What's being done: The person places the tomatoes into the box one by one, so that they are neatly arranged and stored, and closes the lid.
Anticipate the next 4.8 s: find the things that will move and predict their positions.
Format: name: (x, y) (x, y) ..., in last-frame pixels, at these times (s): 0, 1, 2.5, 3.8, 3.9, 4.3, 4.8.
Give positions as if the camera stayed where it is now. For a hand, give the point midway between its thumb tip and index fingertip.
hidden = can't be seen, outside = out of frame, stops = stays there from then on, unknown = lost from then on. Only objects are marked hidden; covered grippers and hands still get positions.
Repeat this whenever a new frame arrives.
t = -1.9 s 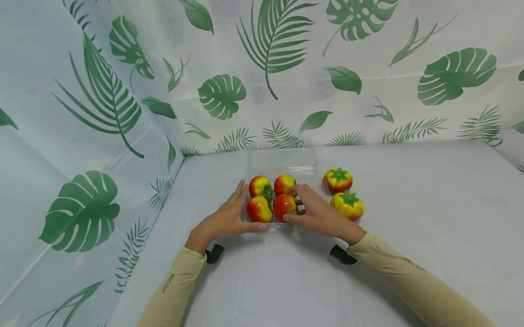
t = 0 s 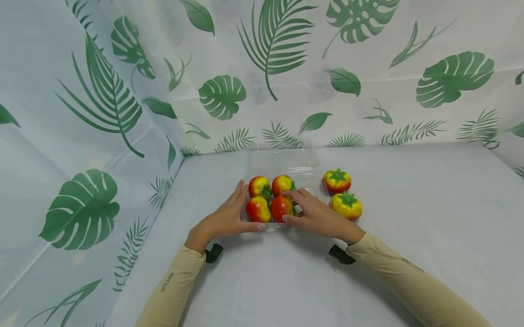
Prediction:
mostly red tomato: (337, 182) hidden (340, 177) (346, 169) (345, 168) (330, 169) (311, 177)
right hand: (290, 207) (315, 176) (349, 177) (356, 167) (355, 166) (336, 166) (320, 176)

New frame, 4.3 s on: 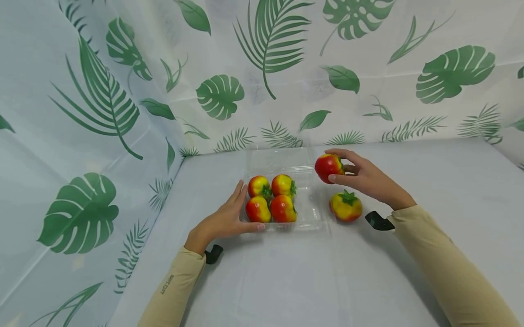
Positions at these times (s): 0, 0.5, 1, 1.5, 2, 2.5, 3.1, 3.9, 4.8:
mostly red tomato: (329, 168) (310, 176) (305, 182) stops
right hand: (335, 165) (320, 175) (313, 182) (313, 186) (314, 186) (314, 185) (317, 174) (339, 182) (345, 204)

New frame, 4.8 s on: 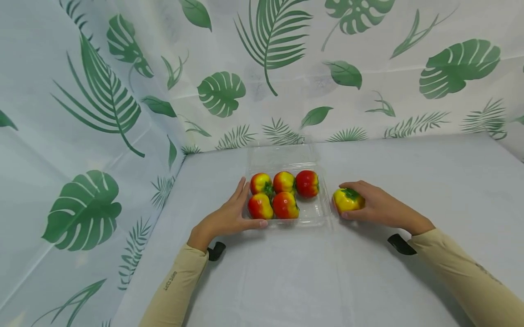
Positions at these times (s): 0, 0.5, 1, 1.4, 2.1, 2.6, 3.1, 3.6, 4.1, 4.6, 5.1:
yellow and red tomato: (348, 201) (354, 187) (331, 182) (314, 189) (311, 200) (311, 204) stops
right hand: (347, 201) (354, 187) (333, 183) (317, 189) (315, 200) (316, 207) (316, 205) (328, 176) (333, 162) (328, 169) (330, 167)

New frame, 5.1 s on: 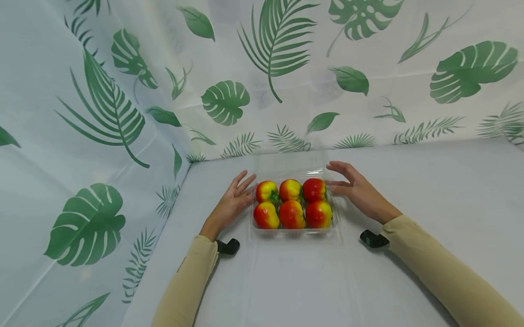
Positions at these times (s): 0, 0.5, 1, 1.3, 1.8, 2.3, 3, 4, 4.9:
left hand: (259, 182) (259, 182) (259, 182) (260, 182) (260, 184) (259, 194) (259, 198) (261, 225) (260, 225)
right hand: (338, 176) (340, 172) (340, 171) (340, 173) (339, 175) (340, 179) (342, 181) (340, 181) (353, 237)

